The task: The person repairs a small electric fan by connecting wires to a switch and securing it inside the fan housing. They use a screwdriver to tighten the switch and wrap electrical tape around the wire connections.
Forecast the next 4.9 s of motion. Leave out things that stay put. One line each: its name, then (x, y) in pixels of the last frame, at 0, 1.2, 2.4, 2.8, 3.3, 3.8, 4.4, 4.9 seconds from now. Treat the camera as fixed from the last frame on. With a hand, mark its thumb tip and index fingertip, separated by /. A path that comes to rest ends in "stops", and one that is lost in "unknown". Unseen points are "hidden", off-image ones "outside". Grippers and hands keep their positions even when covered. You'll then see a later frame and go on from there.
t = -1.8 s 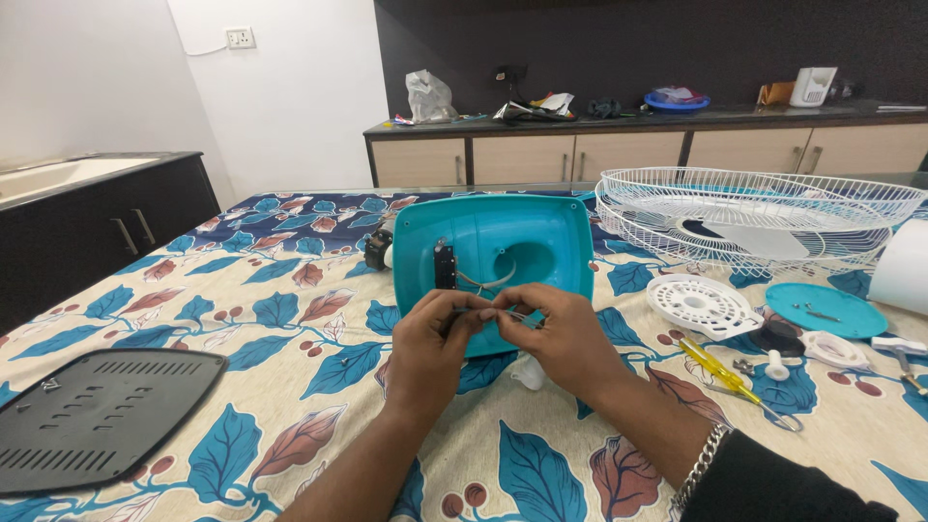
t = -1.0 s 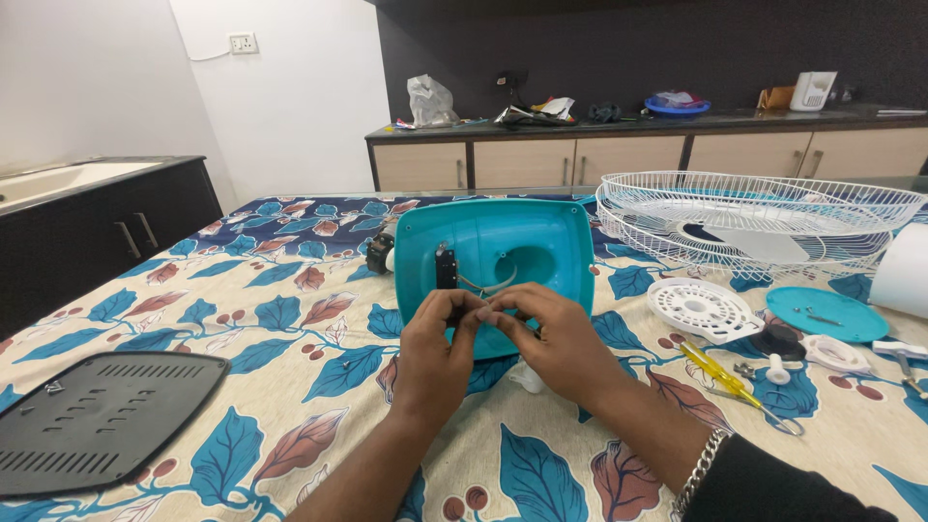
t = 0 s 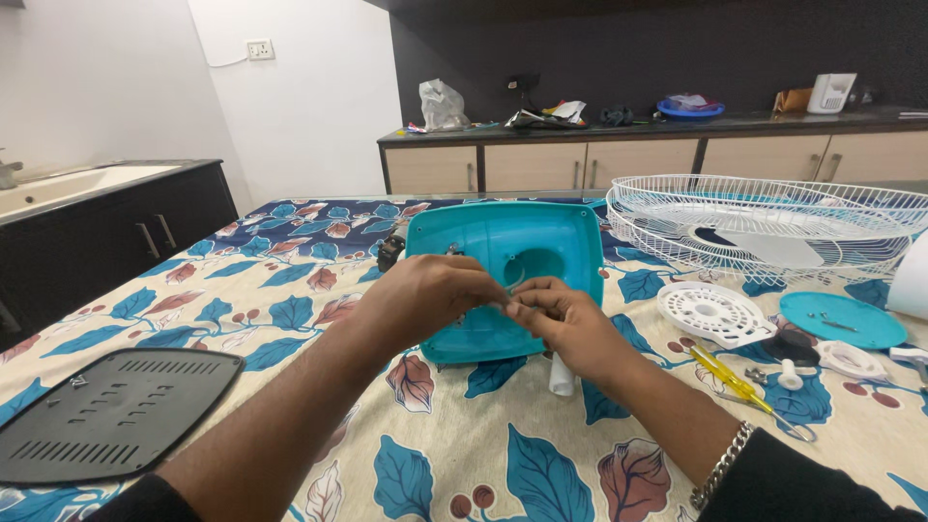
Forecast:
left hand: (493, 299)/(507, 302) (495, 304)/(492, 302) (498, 312)/(486, 312) (478, 293)/(479, 273) (485, 290)/(493, 294) (485, 300)/(484, 308) (485, 295)/(499, 289) (497, 293)/(488, 298)
right hand: (512, 309)/(505, 316) (519, 310)/(519, 302) (511, 320)/(504, 307) (512, 304)/(506, 298) (505, 309)/(499, 308) (505, 317)/(500, 307) (512, 298)/(501, 302) (522, 312)/(518, 302)

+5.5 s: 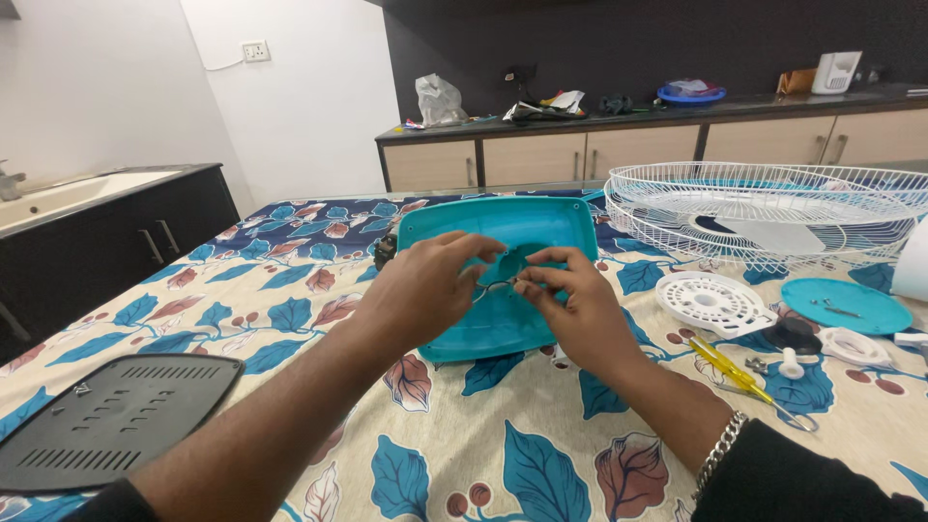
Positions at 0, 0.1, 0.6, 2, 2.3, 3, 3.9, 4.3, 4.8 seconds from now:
white cylindrical capacitor: (558, 364) (558, 364) (558, 364) (532, 319) (534, 315) (528, 310) (532, 353) stops
thin fan wires: (500, 284) (503, 285) (508, 287) (494, 284) (494, 284) (494, 284) (514, 283) (531, 274) (498, 284)
left hand: (478, 274)/(495, 252) (494, 285)/(509, 267) (491, 294)/(502, 287) (467, 333)/(450, 318) (394, 370)/(370, 334) (363, 364)/(364, 349) (503, 290)/(487, 263) (533, 287)/(526, 249) (541, 358)/(506, 320)
right hand: (522, 289)/(518, 281) (518, 290)/(514, 286) (514, 302)/(505, 292) (517, 332)/(518, 319) (522, 329)/(522, 311) (528, 310)/(527, 286) (531, 296)/(535, 291) (544, 283)/(529, 278) (556, 270)/(556, 265)

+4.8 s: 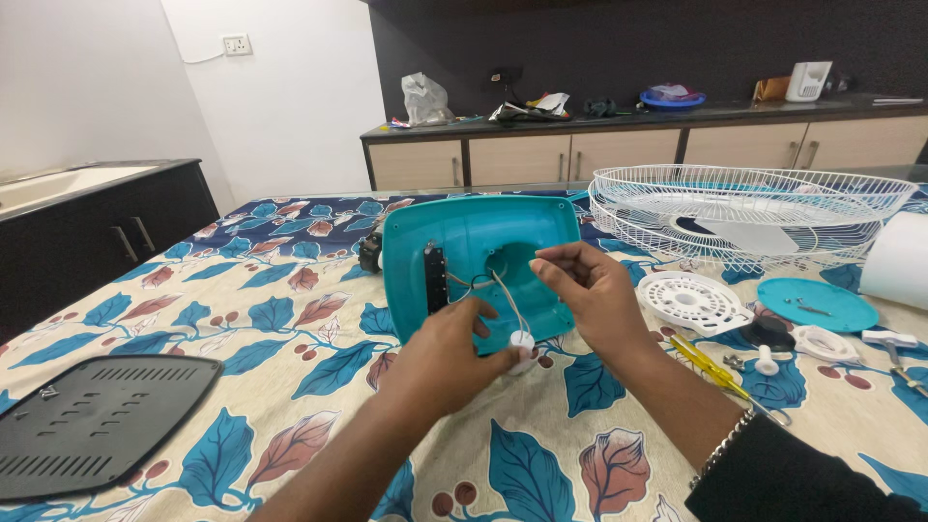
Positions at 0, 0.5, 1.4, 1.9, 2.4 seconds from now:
white cylindrical capacitor: (521, 348) (507, 358) (473, 262) stops
thin fan wires: (478, 283) (478, 283) (493, 285) (493, 285) (501, 287)
left hand: (523, 356)/(489, 319) (501, 388)/(496, 361) (474, 263)/(471, 246) (488, 263)/(482, 232) (488, 271)/(485, 229)
right hand: (539, 269)/(539, 264) (540, 266)/(539, 260) (516, 290)/(516, 285) (521, 289)/(519, 277) (526, 284)/(522, 276)

